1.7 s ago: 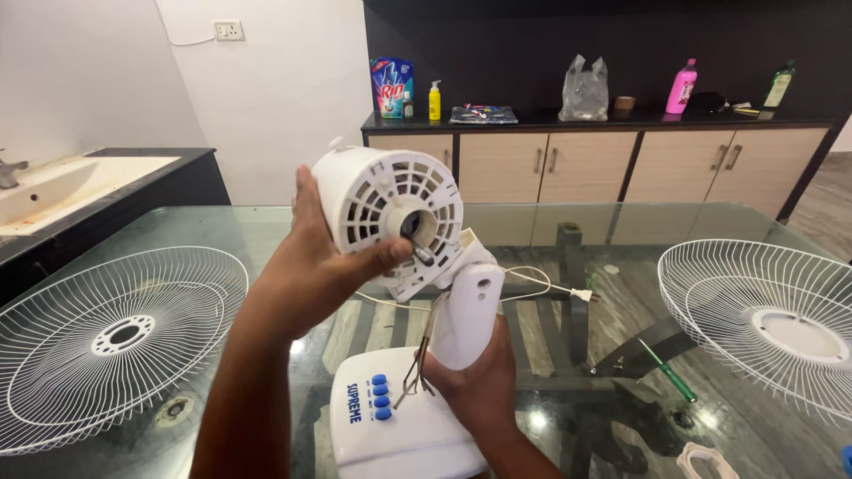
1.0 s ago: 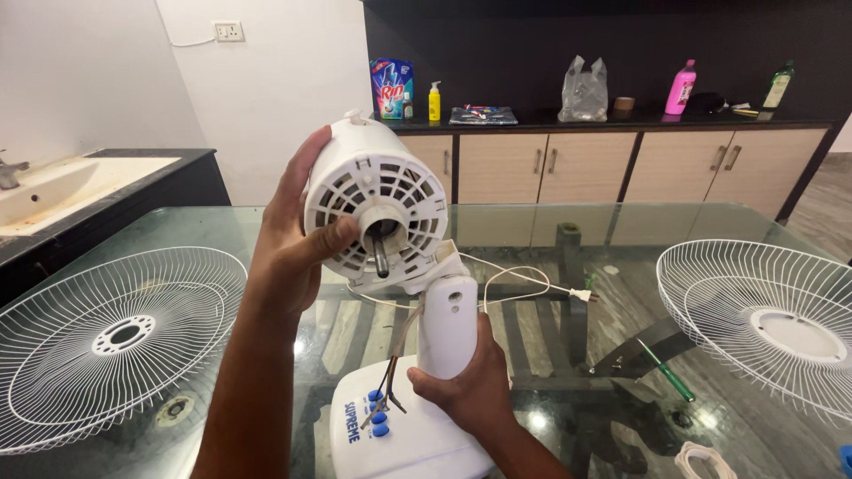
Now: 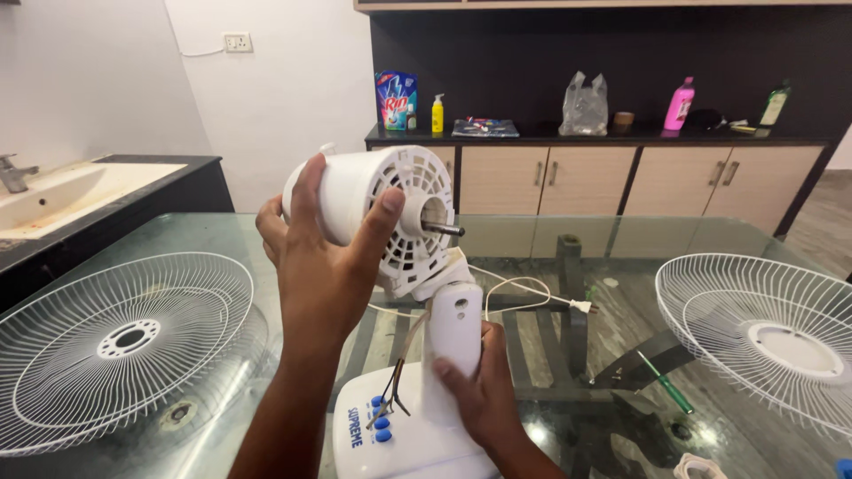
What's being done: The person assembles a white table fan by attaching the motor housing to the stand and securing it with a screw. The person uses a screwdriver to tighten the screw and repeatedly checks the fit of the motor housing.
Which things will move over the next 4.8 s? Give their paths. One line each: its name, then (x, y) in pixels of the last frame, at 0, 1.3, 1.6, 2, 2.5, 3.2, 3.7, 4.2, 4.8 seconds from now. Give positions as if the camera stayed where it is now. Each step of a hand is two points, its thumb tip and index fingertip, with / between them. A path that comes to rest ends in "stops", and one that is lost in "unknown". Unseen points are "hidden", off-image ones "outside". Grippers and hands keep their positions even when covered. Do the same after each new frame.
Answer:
white fan motor housing: (373, 210) (357, 242) (359, 238) (361, 252) (354, 255) (367, 233) (366, 226) (420, 212) (417, 214)
white fan stand with blue buttons: (426, 399) (438, 396) (444, 390) (452, 400) (456, 401) (453, 398) (454, 399) (444, 400) (434, 396)
small white knob with screw: hidden (479, 252) (492, 252) (494, 256) (490, 248) (515, 249) (510, 245) hidden hidden
left hand: (397, 202)/(319, 163) (309, 313)/(321, 224) (324, 291)/(314, 218) (359, 275)/(289, 261) (329, 276)/(275, 250) (293, 240)/(328, 217) (437, 320)/(337, 293) (419, 245)/(423, 257) (363, 271)/(350, 268)
right hand: (435, 359)/(466, 324) (421, 314)/(434, 266) (422, 296)/(436, 268) (416, 302)/(439, 258) (439, 287)/(442, 274) (450, 308)/(471, 282) (444, 308)/(471, 280) (449, 339)/(464, 319) (459, 309)/(449, 308)

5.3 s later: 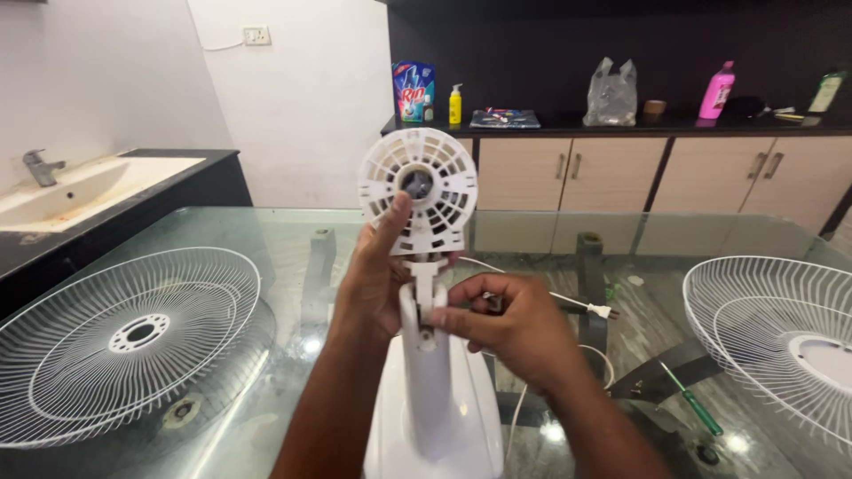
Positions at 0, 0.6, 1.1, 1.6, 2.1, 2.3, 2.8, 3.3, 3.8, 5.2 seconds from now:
white fan motor housing: (418, 190) (410, 168) (413, 166) (401, 168) (406, 177) (405, 174) (394, 174) (362, 182) (361, 181) (355, 190)
white fan stand with blue buttons: (431, 392) (419, 386) (420, 390) (412, 394) (433, 391) (427, 393) (424, 395) (437, 399) (443, 403) (440, 396)
small white knob with screw: hidden (495, 291) (512, 281) (530, 269) (548, 258) (490, 287) (491, 281) (512, 286) (508, 275) (508, 266)
metal pivot bolt: (494, 303) (470, 312) (464, 304) (468, 295) hidden hidden hidden hidden hidden hidden
left hand: (400, 196)/(430, 198) (397, 220)/(379, 169) (395, 219)/(384, 165) (375, 225)/(402, 180) (416, 216)/(350, 172) (427, 218)/(339, 184) (443, 221)/(321, 199) (448, 221)/(283, 235) (450, 221)/(285, 238) (438, 220)/(281, 236)
right hand: (438, 316)/(447, 309) (413, 313)/(431, 298) (418, 312)/(425, 295) (424, 325)/(426, 300) (479, 309)/(485, 288) (439, 325)/(434, 292) (441, 315)/(456, 295) (445, 306)/(466, 289) (455, 296)/(472, 285) (448, 298)/(467, 273)

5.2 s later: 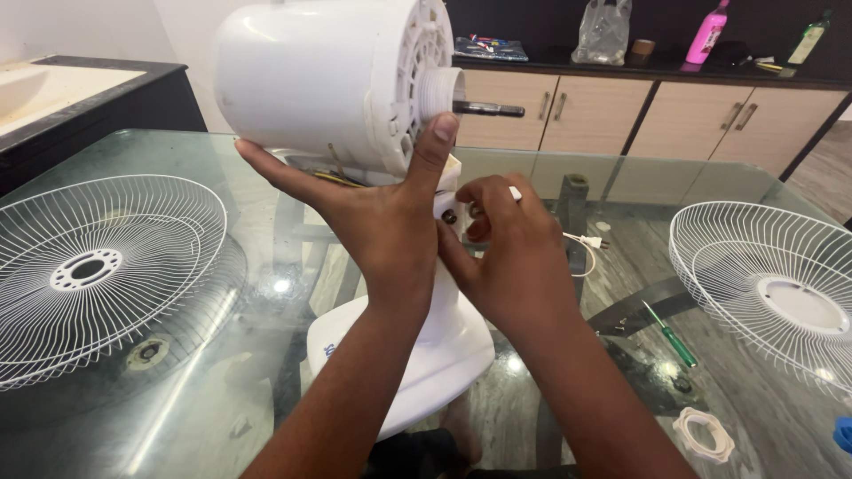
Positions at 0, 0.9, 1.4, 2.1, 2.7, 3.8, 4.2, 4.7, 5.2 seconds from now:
white fan motor housing: (339, 90) (363, 80) (351, 73) (390, 66) (366, 51) (440, 79) (461, 81) (445, 48) (465, 65)
white fan stand with blue buttons: (437, 333) (437, 331) (427, 322) (413, 330) (454, 341) (466, 338) (465, 334) stops
small white knob with screw: (514, 193) hidden hidden (616, 325) stops
left hand: (443, 130)/(246, 150) (443, 129)/(264, 123) (397, 113)/(261, 92) (425, 130)/(281, 70) (300, 80)/(346, 60) (313, 104)/(428, 74) (351, 122)/(446, 106) (349, 120)/(437, 97) (380, 134)/(450, 105)
right hand: (444, 229)/(467, 201) (554, 312)/(563, 313) (564, 280)/(576, 283) (387, 268)/(457, 229) (455, 301)/(461, 246) (460, 273)/(463, 195) (453, 276)/(463, 187) (462, 260)/(468, 168) (466, 265)/(478, 175)

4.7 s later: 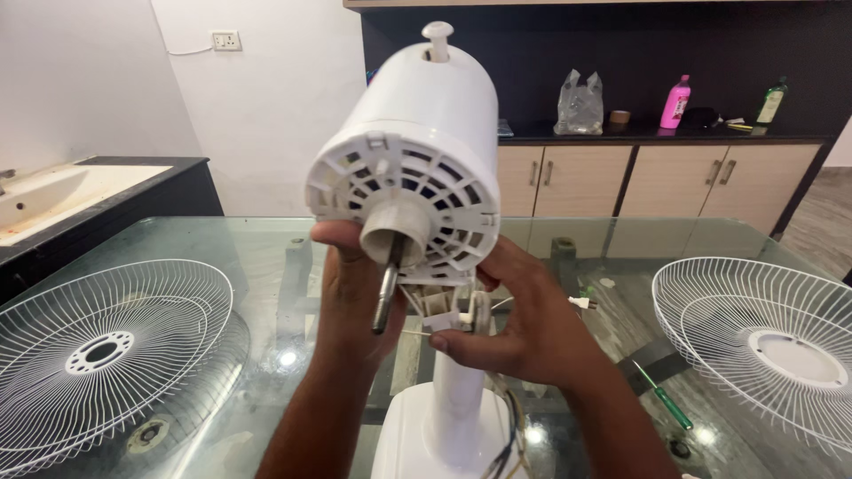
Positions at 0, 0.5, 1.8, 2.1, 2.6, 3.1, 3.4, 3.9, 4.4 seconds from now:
white fan motor housing: (410, 166) (429, 176) (425, 174) (414, 176) (426, 186) (431, 187) (432, 187) (438, 188) (429, 199)
white fan stand with blue buttons: (450, 412) (446, 412) (461, 432) (459, 432) (454, 432) (456, 434) (456, 436) (448, 448) (431, 464)
left hand: (328, 233)/(409, 201) (356, 240)/(422, 204) (339, 216)/(428, 199) (330, 214)/(404, 192) (351, 210)/(436, 208) (355, 206)/(437, 204) (362, 212)/(425, 210) (403, 298)/(428, 227) (419, 277)/(419, 236)
right hand: (439, 346)/(441, 258) (444, 348)/(453, 262) (431, 357)/(432, 298) (422, 354)/(435, 322) (421, 352)/(429, 322) (426, 351)/(433, 331) (428, 350)/(427, 323) (405, 349)/(433, 310) (384, 360)/(421, 334)

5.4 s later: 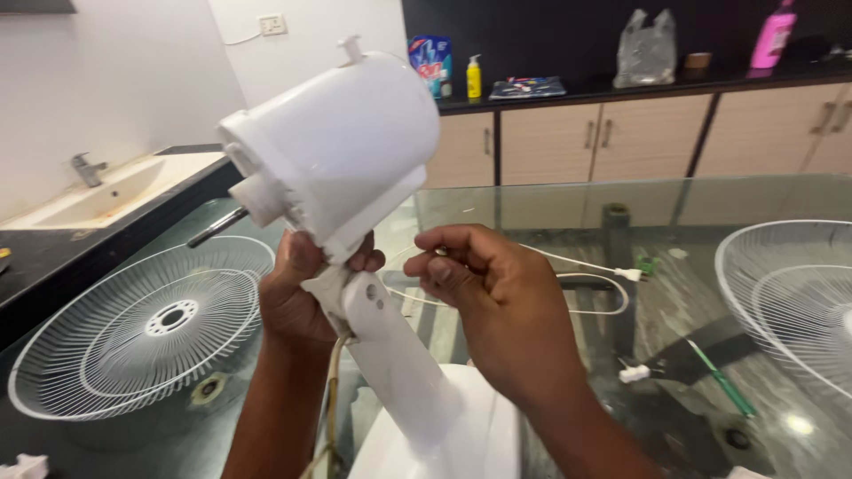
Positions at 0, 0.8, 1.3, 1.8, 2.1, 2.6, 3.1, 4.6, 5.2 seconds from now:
white fan motor housing: (333, 153) (300, 161) (289, 168) (259, 184) (274, 187) (295, 185) (304, 190) (338, 183) (329, 184)
white fan stand with blue buttons: (419, 399) (375, 386) (366, 376) (344, 382) (348, 382) (352, 389) (350, 392) (327, 419) (350, 403)
metal pivot bolt: (441, 253) (384, 324) (389, 321) (371, 342) (375, 342) (384, 344) (379, 359) hidden hidden
left hand: (295, 237)/(339, 198) (270, 285)/(320, 250) (265, 283)/(314, 252) (279, 271)/(321, 265) (272, 297)/(319, 285) (267, 303)/(320, 282) (271, 306)/(328, 278) (300, 291)/(336, 242) (301, 267)/(318, 213)
right hand: (435, 261)/(422, 240) (386, 332)/(414, 317) (390, 324)/(411, 329) (369, 346)/(394, 346) (376, 347)/(402, 346) (381, 349)/(411, 345) (376, 367)/(407, 367) (390, 364)/(397, 361) (308, 393)/(399, 338)

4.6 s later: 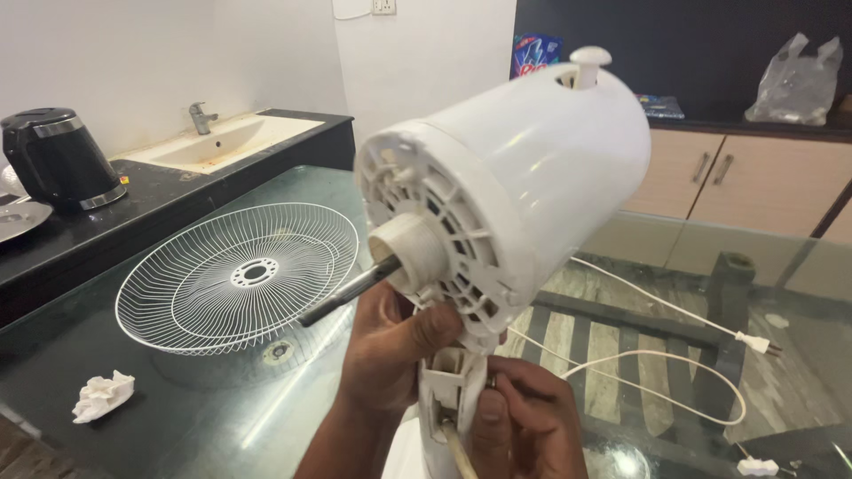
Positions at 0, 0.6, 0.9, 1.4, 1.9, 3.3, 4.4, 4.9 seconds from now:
white fan motor housing: (499, 200) (488, 199) (475, 190) (500, 193) (497, 188) (557, 169) (548, 175) (574, 186)
white fan stand with blue buttons: (433, 446) (447, 428) (443, 430) (466, 430) (463, 436) (498, 416) (493, 428) (512, 437)
left hand: (446, 310)/(473, 259) (451, 284)/(457, 224) (471, 275)/(457, 219) (501, 260)/(478, 208) (515, 280)/(523, 239) (554, 280)/(466, 184) (543, 285)/(465, 198) (560, 312)/(554, 236)
right hand: (494, 398)/(498, 395) (406, 406)/(507, 371) (448, 383)/(528, 336) (474, 370)/(543, 315) (485, 367)/(545, 315) (538, 333)/(562, 304) (515, 340)/(546, 306) (529, 351)/(575, 324)

